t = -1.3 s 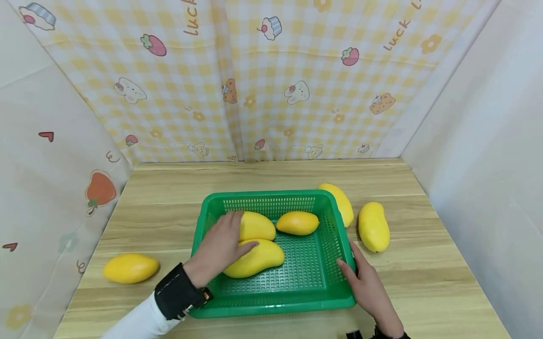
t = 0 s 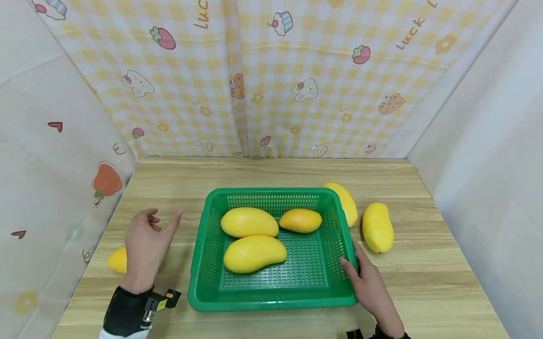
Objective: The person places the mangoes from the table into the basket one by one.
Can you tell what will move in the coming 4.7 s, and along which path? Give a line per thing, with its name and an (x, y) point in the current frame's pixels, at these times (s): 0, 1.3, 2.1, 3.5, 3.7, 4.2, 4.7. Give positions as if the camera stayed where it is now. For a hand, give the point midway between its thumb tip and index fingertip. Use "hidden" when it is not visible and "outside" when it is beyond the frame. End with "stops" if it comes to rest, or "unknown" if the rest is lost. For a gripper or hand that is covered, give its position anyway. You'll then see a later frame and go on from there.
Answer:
small orange-yellow mango: (133, 260) (133, 260) (136, 257) (132, 239) (133, 234) (140, 223) (152, 208)
left hand: (163, 214) (109, 250) (121, 251) (126, 232) (131, 229) (142, 224) (154, 205)

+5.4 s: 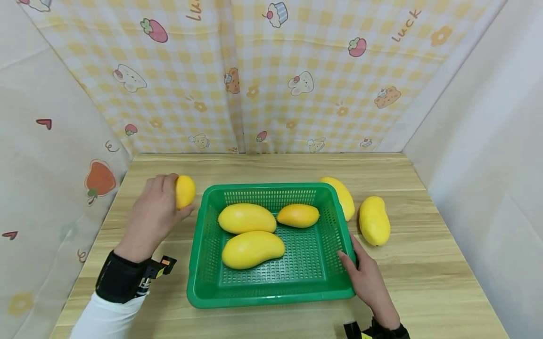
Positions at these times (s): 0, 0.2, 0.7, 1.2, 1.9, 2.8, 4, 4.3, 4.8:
small orange-yellow mango: (176, 195) (188, 193) (223, 191) (253, 195) (278, 204) (307, 223) (306, 237) (303, 240) (302, 241)
left hand: (179, 195) (192, 193) (228, 193) (258, 198) (284, 206) (314, 225) (315, 241) stops

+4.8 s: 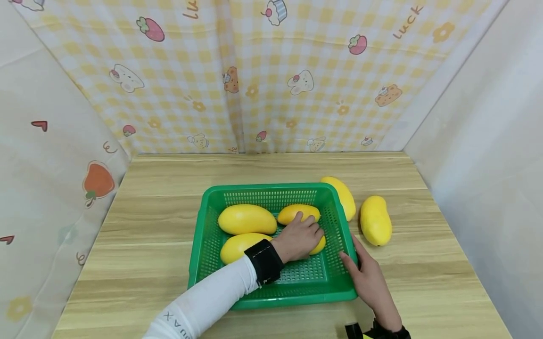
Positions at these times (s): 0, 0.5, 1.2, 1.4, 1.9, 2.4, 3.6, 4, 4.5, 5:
left hand: (314, 245) (312, 247) (286, 215) (268, 210) (219, 217) (198, 226) (201, 238) stops

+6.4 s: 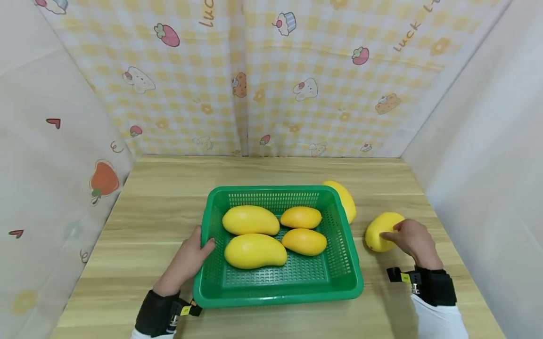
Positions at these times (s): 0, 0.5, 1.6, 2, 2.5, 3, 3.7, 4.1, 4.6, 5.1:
long yellow mango: (387, 232) (384, 227) (379, 225) (387, 214) (378, 213) (343, 232) (313, 250) (308, 255) (308, 263) (307, 271)
right hand: (389, 239) (384, 230) (378, 235) (386, 221) (377, 219) (345, 238) (317, 257) (312, 259) (311, 266) (311, 273)

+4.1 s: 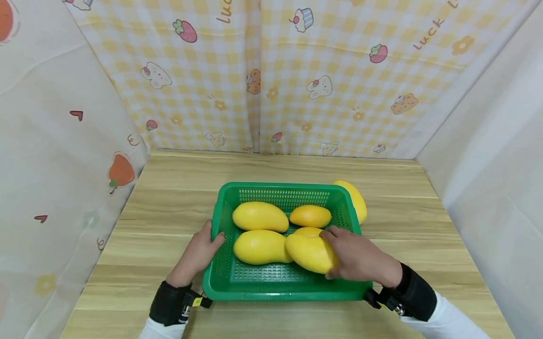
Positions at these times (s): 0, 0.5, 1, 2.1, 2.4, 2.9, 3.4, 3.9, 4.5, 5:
long yellow mango: (316, 254) (316, 262) (315, 269) stops
plump yellow mango: (352, 202) (352, 202) (352, 202) (352, 202) (352, 202) (352, 202) (352, 202) (354, 202) (362, 205) (374, 206)
right hand: (320, 258) (319, 265) (319, 272) (329, 245) (355, 221) (367, 199) (355, 196) (351, 205) (354, 210) (370, 207)

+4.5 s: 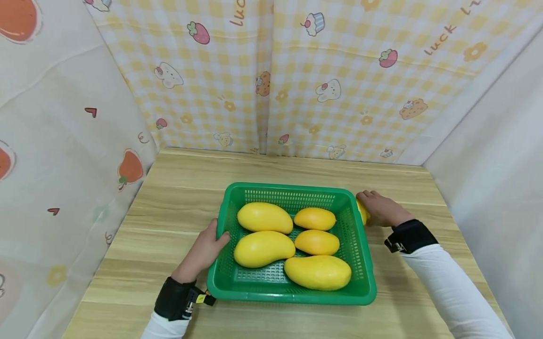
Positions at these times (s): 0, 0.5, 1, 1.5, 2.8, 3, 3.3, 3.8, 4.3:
plump yellow mango: (367, 209) (380, 210) (390, 196) (364, 196) (293, 241) (290, 243) (279, 253) (262, 263) (256, 270)
right hand: (359, 214) (376, 211) (385, 198) (363, 198) (289, 243) (286, 246) (277, 256) (259, 265) (252, 271)

